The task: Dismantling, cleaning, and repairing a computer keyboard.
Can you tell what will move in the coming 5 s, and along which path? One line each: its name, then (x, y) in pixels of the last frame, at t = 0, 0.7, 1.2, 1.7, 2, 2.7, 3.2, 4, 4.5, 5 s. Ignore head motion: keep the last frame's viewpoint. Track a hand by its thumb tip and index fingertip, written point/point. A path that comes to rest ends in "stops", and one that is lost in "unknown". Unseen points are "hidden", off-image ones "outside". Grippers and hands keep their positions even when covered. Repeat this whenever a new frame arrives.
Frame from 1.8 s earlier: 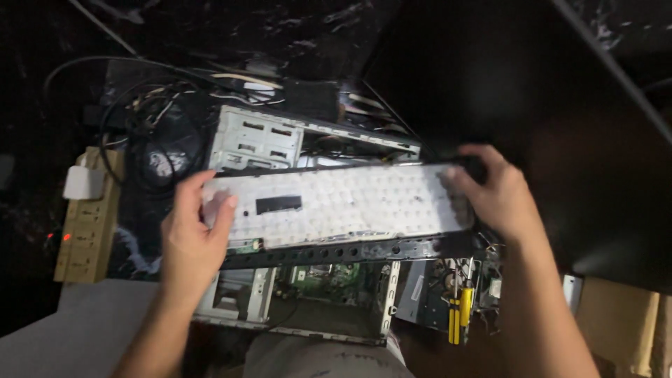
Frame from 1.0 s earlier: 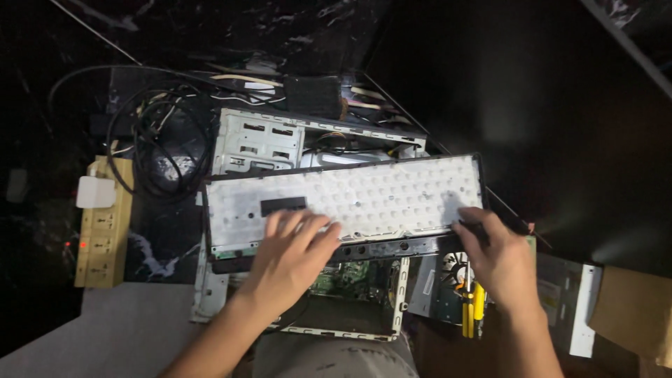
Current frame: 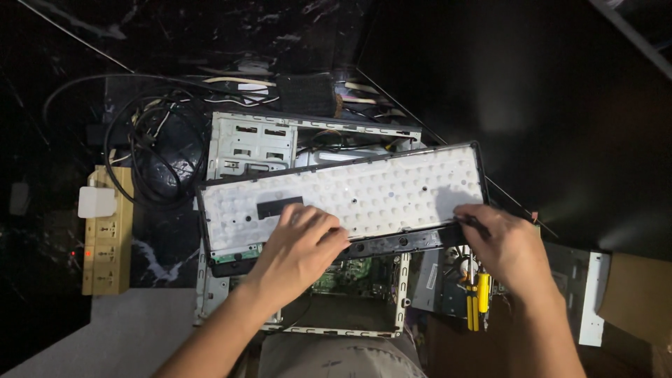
keyboard base with white rubber membrane: (342, 202) (342, 200) (348, 201) (345, 207) (343, 201) (327, 201) (351, 203) (347, 200) (345, 200) (355, 200)
left hand: (342, 247)/(343, 238) (341, 251)/(344, 231) (397, 240)/(387, 201) (462, 230)/(453, 181) (452, 238)/(449, 178) (199, 238)/(175, 224) (459, 242)/(489, 217) (454, 239)/(484, 220) (452, 238)/(487, 219) (483, 222)/(504, 206)
right hand: (466, 227)/(461, 209) (467, 229)/(462, 209) (447, 241)/(443, 203) (486, 237)/(486, 203) (519, 229)/(524, 221) (494, 209)/(490, 204) (529, 213)/(539, 200) (515, 249)/(512, 215) (536, 236)/(542, 218) (534, 246)/(536, 239)

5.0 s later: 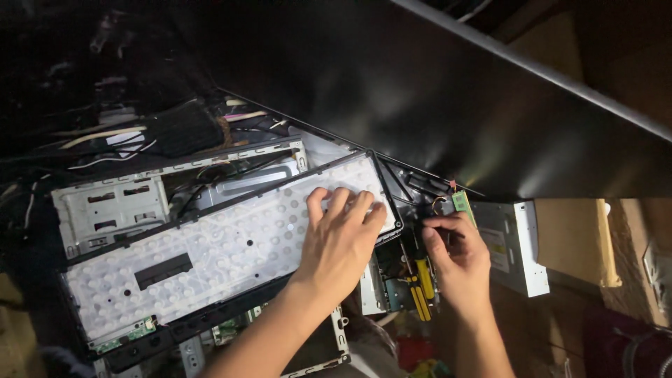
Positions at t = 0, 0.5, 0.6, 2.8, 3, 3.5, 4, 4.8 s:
keyboard base with white rubber membrane: (231, 250) (224, 252) (225, 250) (232, 236) (225, 237) (220, 230) (223, 229) (227, 248)
left hand: (367, 228)/(380, 206) (378, 220)/(378, 207) (376, 221)/(377, 208) (316, 243)/(308, 205) (292, 245)/(283, 203) (283, 246)/(279, 204) (313, 248)/(307, 202) (53, 334)/(27, 315)
right hand: (427, 231)/(428, 224) (391, 221)/(392, 211) (385, 220)/(387, 215) (490, 261)/(496, 246) (401, 201)/(406, 189) (358, 174)/(368, 173) (384, 220)/(395, 212) (272, 252)/(267, 246)

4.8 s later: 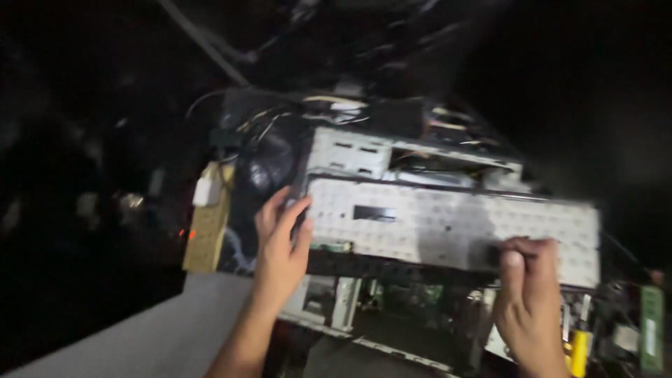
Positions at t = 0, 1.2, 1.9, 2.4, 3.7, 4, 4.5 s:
keyboard base with white rubber membrane: (449, 229) (438, 247) (434, 246) (452, 248) (465, 267) (483, 276) (475, 270)
left hand: (312, 225)/(309, 202) (325, 237)/(327, 212) (319, 238)/(314, 209) (333, 242)/(331, 215) (318, 281)/(298, 248) (325, 307)/(298, 262) (370, 287)/(343, 238)
right hand: (517, 256)/(510, 248) (372, 287)/(358, 269) (335, 234)/(329, 214) (572, 328)/(588, 309) (657, 321)/(644, 315) outside/(665, 323) (665, 347)/(664, 329)

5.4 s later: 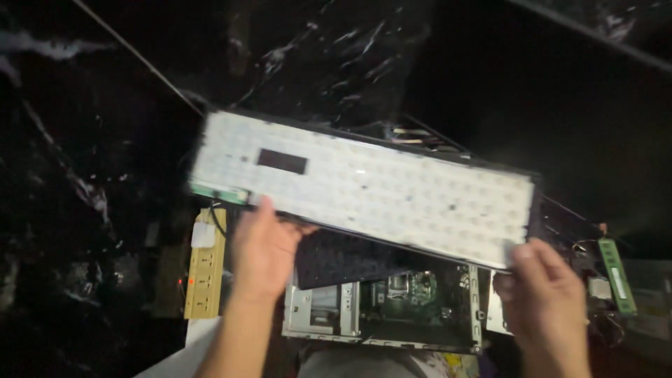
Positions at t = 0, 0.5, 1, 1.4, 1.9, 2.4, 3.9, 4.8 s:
keyboard base with white rubber membrane: (362, 189) (273, 288) (324, 325) (411, 279) (430, 267) stops
black keyboard top shell with keys: (352, 259) (352, 259) (426, 220) (441, 191) (434, 186) (429, 184) (412, 192) (356, 179)
left hand: (266, 201)/(283, 185) (193, 316)/(189, 285) (245, 355)/(248, 336) (323, 310)/(323, 294) (327, 310)/(342, 322) unknown
right hand: (523, 249)/(510, 250) (532, 262)/(544, 249) (558, 211)/(546, 205) (582, 198)/(564, 196) (573, 193)/(554, 192) (562, 198)/(545, 199) (586, 242)/(594, 228) (382, 219)/(385, 210)

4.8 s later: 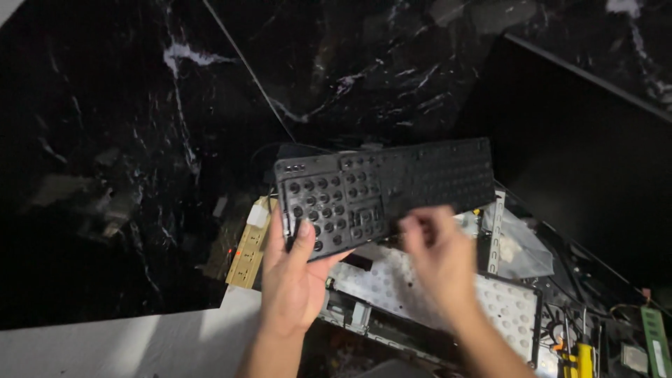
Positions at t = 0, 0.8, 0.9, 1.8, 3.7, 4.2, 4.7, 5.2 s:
keyboard base with white rubber membrane: (425, 294) (425, 294) (425, 294) (425, 294) (306, 229) (307, 230) (343, 193) (343, 193)
black keyboard top shell with keys: (388, 194) (332, 187) (343, 188) (455, 181) (511, 251) (469, 254) (460, 242) (426, 247)
small black cleaning brush: hidden (511, 232) (545, 227) (613, 280) hidden hidden hidden (557, 282)
left hand: (306, 222)/(299, 185) (261, 249)/(243, 215) (255, 256)/(242, 222) (333, 206)/(352, 186) (320, 255)/(286, 207) (320, 254)/(296, 219) (402, 275)/(405, 252) (420, 270)/(426, 248)
right hand: (401, 226)/(405, 220) (516, 239)/(515, 221) (546, 238)/(545, 229) (644, 283)/(615, 264) (661, 291)/(630, 270) (554, 296)/(528, 284) (550, 307)/(525, 305) (569, 316)/(569, 294)

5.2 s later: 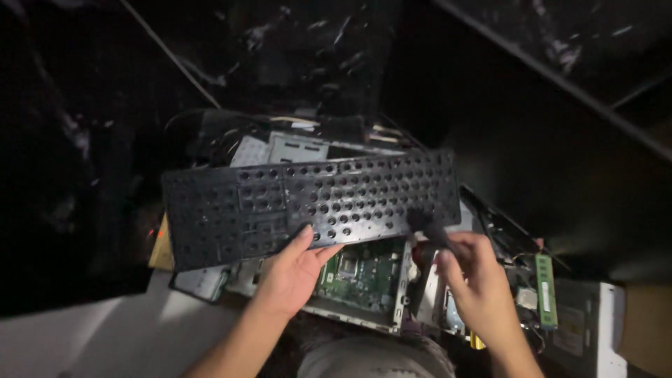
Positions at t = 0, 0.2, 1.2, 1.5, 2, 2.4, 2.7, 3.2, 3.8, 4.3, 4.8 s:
black keyboard top shell with keys: (315, 208) (310, 215) (313, 224) (309, 225) (317, 218) (319, 225) (310, 224) (352, 234) (323, 181) (323, 183) (341, 187)
small black cleaning brush: (433, 231) (346, 247) (457, 207) (437, 220) (471, 207) (434, 195) (496, 194) (450, 301) (520, 239) (412, 223) (390, 207)
left hand: (307, 230)/(316, 209) (319, 239)/(317, 212) (322, 246)/(316, 216) (318, 245)/(315, 215) (322, 243)/(313, 208) (317, 253)/(308, 208) (297, 252)/(292, 213) (285, 203)/(322, 177) (325, 207)/(347, 181) (332, 207)/(355, 187) (319, 198)/(369, 178)
right hand: (440, 260)/(443, 241) (387, 269)/(370, 246) (456, 218)/(462, 213) (457, 220)/(460, 217) (481, 218)/(481, 206) (456, 204)/(462, 191) (508, 200)/(502, 190) (447, 326)/(455, 315) (510, 257)/(507, 247) (432, 261)/(412, 236) (403, 231)/(403, 203)

